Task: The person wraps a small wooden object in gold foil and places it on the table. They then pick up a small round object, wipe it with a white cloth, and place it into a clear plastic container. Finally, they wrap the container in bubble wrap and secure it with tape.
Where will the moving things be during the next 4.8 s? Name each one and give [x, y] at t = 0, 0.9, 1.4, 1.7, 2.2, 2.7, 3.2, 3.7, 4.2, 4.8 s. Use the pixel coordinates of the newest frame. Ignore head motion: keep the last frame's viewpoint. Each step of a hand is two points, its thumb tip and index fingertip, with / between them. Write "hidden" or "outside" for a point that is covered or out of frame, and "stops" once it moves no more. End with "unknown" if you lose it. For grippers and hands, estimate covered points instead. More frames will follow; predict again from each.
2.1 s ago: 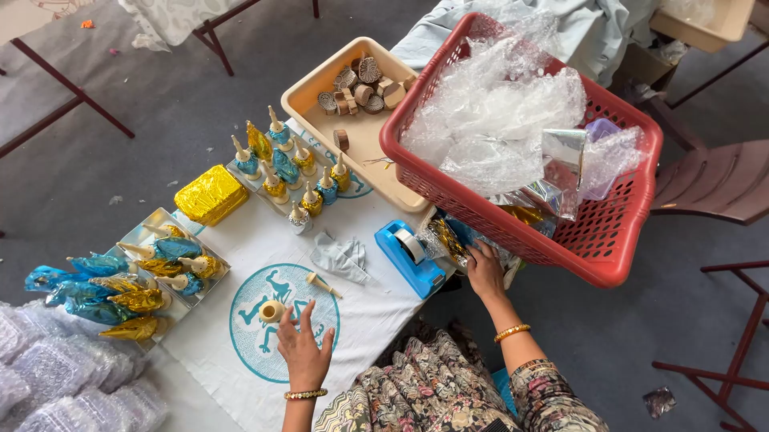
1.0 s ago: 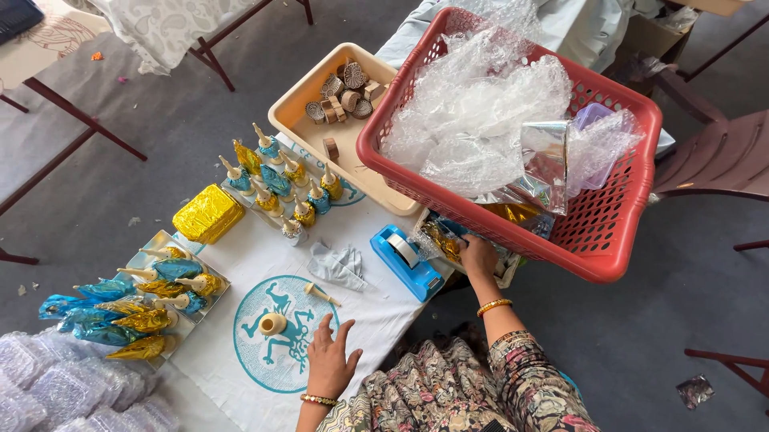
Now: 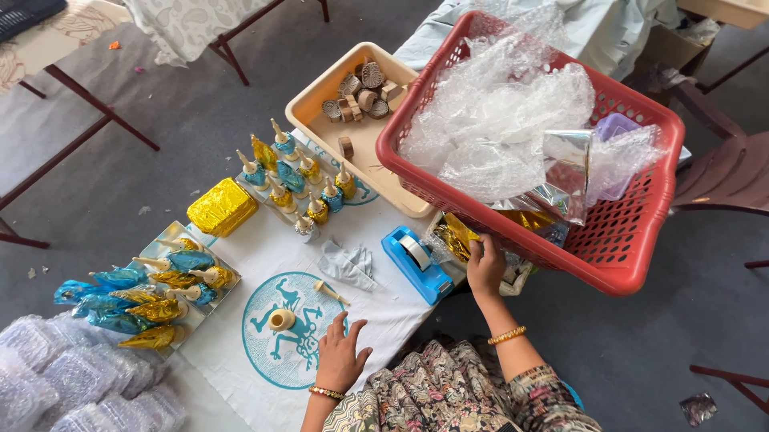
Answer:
small wooden goblet-shaped pot: [281, 319] [281, 319] [281, 319] [281, 319] [281, 319] [281, 319] [281, 319] [274, 306] [255, 310] [302, 312]
gold and silver foil sheet: [460, 233] [341, 308] [346, 327] [346, 319] [351, 321] [349, 317] [329, 310] [341, 329] [345, 337] [318, 320]
left hand: [369, 350]/[363, 321] [336, 337]/[307, 318] [315, 346]/[315, 342] [317, 341]/[309, 336] [318, 338]/[319, 338] [344, 333]/[330, 321] [345, 343]/[343, 327] [346, 345]/[328, 333] [349, 351]/[327, 328] [322, 342]/[291, 316]
right hand: [471, 239]/[477, 240] [346, 362]/[336, 358] [356, 379]/[348, 375] [350, 367]/[346, 364] [357, 376]/[352, 376] [358, 369]/[346, 368] [360, 360]/[351, 357] [297, 316]/[277, 295] [278, 330]/[257, 313] [323, 313]/[318, 313]

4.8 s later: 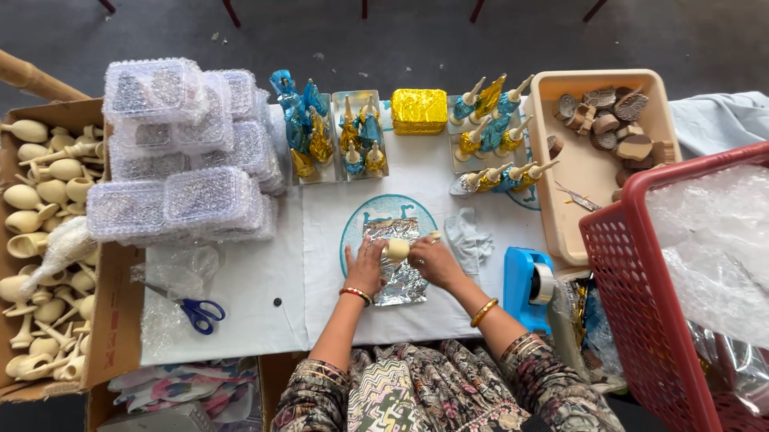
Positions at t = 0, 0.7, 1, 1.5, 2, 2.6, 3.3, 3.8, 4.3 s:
small wooden goblet-shaped pot: [399, 248] [396, 265] [393, 265] [398, 262] [395, 260] [396, 257] [394, 259] hidden hidden
gold and silver foil sheet: [395, 263] [391, 256] [388, 250] [389, 247] [387, 245] [390, 249] stops
left hand: [384, 281]/[381, 242] [396, 318]/[399, 296] [390, 290]/[393, 282] [386, 262]/[385, 259] [395, 273]/[396, 266] [394, 272]/[400, 257] [391, 267]/[398, 255] [390, 261]/[396, 249] [386, 256]/[393, 242]
right hand: [414, 264]/[411, 261] [412, 269]/[406, 262] [411, 273]/[404, 262] [402, 278]/[402, 257] [402, 261]/[405, 256] [408, 249]/[411, 246] [394, 235]/[394, 231] [400, 243]/[397, 245] [395, 250]/[396, 251]

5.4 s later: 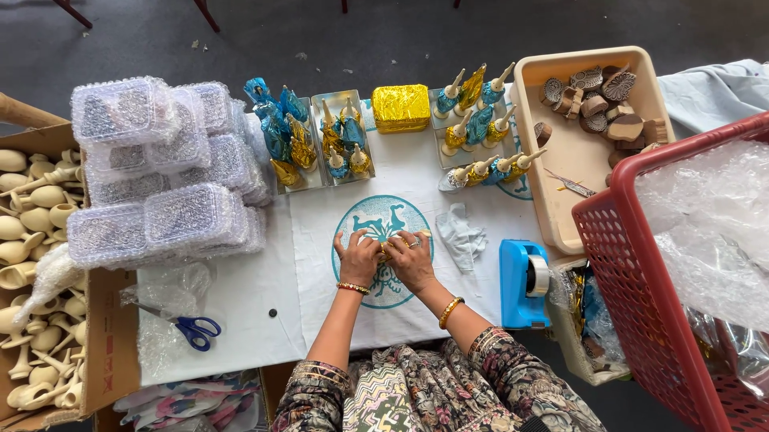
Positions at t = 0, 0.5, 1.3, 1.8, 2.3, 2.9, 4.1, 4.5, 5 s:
small wooden goblet-shaped pot: hidden hidden [386, 252] [399, 249] [405, 258] [408, 264] stops
gold and silver foil sheet: [382, 252] [383, 252] [385, 252] [396, 247] [402, 255] [407, 264] stops
left hand: [380, 252]/[377, 249] [386, 260]/[385, 239] [377, 257]/[381, 242] [372, 239]/[362, 229] [409, 282]/[397, 266] [401, 276]/[391, 264] [388, 272]/[385, 259] [406, 275]/[400, 270] [394, 267]/[391, 262]
right hand: [385, 257]/[384, 243] [389, 253]/[385, 242] [392, 257]/[386, 239] [397, 269]/[405, 243] [399, 276]/[410, 247] [400, 284]/[411, 253] stops

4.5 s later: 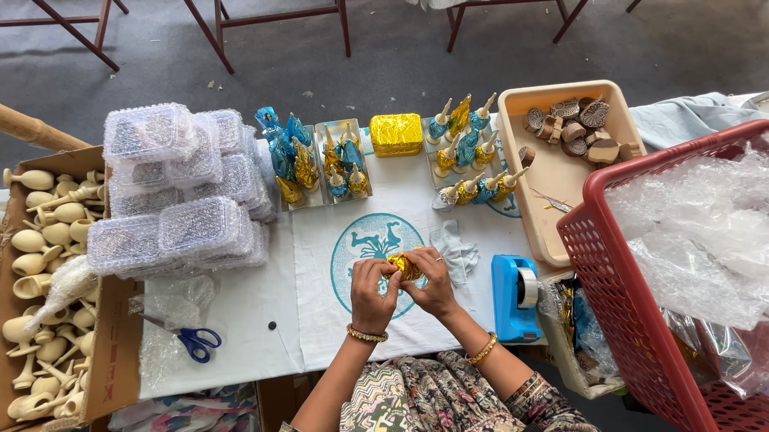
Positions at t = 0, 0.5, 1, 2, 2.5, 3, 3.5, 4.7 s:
small wooden goblet-shaped pot: [404, 268] [406, 266] [403, 278] [400, 266] [399, 266] [394, 272] [394, 270] [384, 265]
gold and silver foil sheet: [402, 268] [405, 266] [402, 278] [398, 266] [398, 266] [392, 272] [393, 270] [384, 263]
left hand: [399, 274]/[393, 269] [387, 267]/[385, 263] [391, 289]/[391, 282] [398, 277]/[389, 272] [400, 272]/[381, 259] [401, 281]/[396, 259] [404, 285]/[384, 247] [396, 272]/[382, 256]
right hand: [396, 282]/[402, 255] [398, 282]/[405, 254] [397, 298]/[401, 264] [396, 281]/[404, 254] [396, 278]/[407, 253] [394, 282]/[401, 259] [395, 284]/[399, 261] [424, 264]/[408, 254]

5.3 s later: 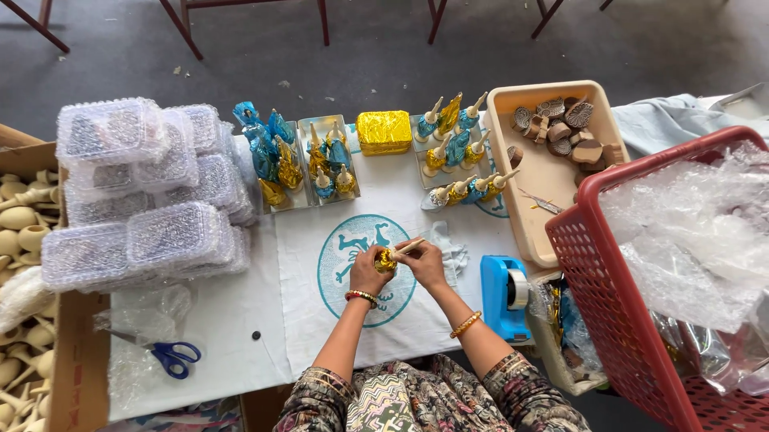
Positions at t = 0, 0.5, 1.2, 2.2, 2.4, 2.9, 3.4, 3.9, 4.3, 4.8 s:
small wooden goblet-shaped pot: [384, 260] [376, 257] [372, 249] [404, 270] [404, 271] [408, 276] [434, 231] [431, 203] stops
gold and silver foil sheet: [384, 260] [376, 257] [372, 249] [404, 270] [404, 271] [408, 276] [434, 231] [431, 202] stops
thin wooden stick stopper: [408, 247] [386, 245] [374, 233] [424, 235] [431, 241] [438, 249] [456, 223] [438, 197] stops
left hand: [395, 267]/[385, 253] [399, 266]/[387, 251] [398, 264]/[387, 250] [385, 262]/[381, 247] [384, 277]/[380, 263] [377, 272]/[374, 261] [371, 293]/[371, 286] [356, 319]/[356, 312] [361, 313]/[362, 306] [362, 312]/[363, 305]
right hand: [394, 254]/[396, 247] [391, 253]/[396, 246] [388, 256]/[392, 251] [404, 255]/[404, 240] [407, 255]/[408, 238] [412, 256]/[413, 238] [427, 221]/[437, 202] [421, 208]/[428, 192] [419, 206]/[427, 189] [422, 200]/[427, 189]

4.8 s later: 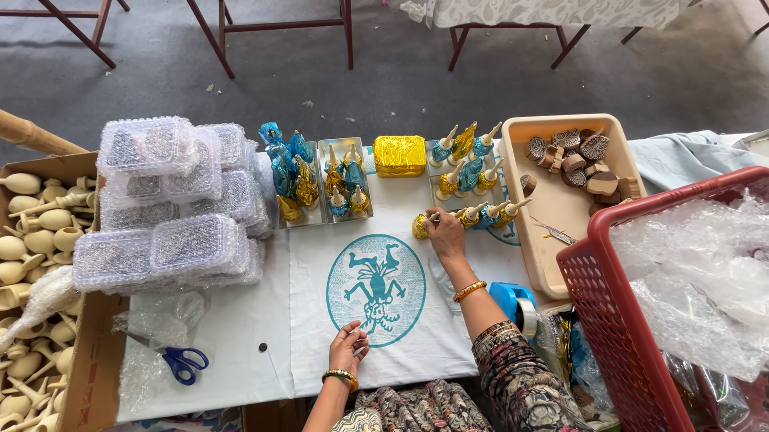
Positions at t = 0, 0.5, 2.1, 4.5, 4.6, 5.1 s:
crumpled bubble wrap sheet: [694, 276] [694, 276] [694, 276] [682, 277] [679, 265] [698, 278]
left hand: [357, 329]/[359, 323] [357, 327]/[359, 321] [501, 3]/[507, 2] outside outside [354, 415]/[361, 359]
right hand: [422, 221]/[427, 211] [436, 253]/[443, 236] [416, 328]/[413, 313] [683, 273]/[706, 268] [708, 266]/[729, 267] [690, 301]/[696, 281]

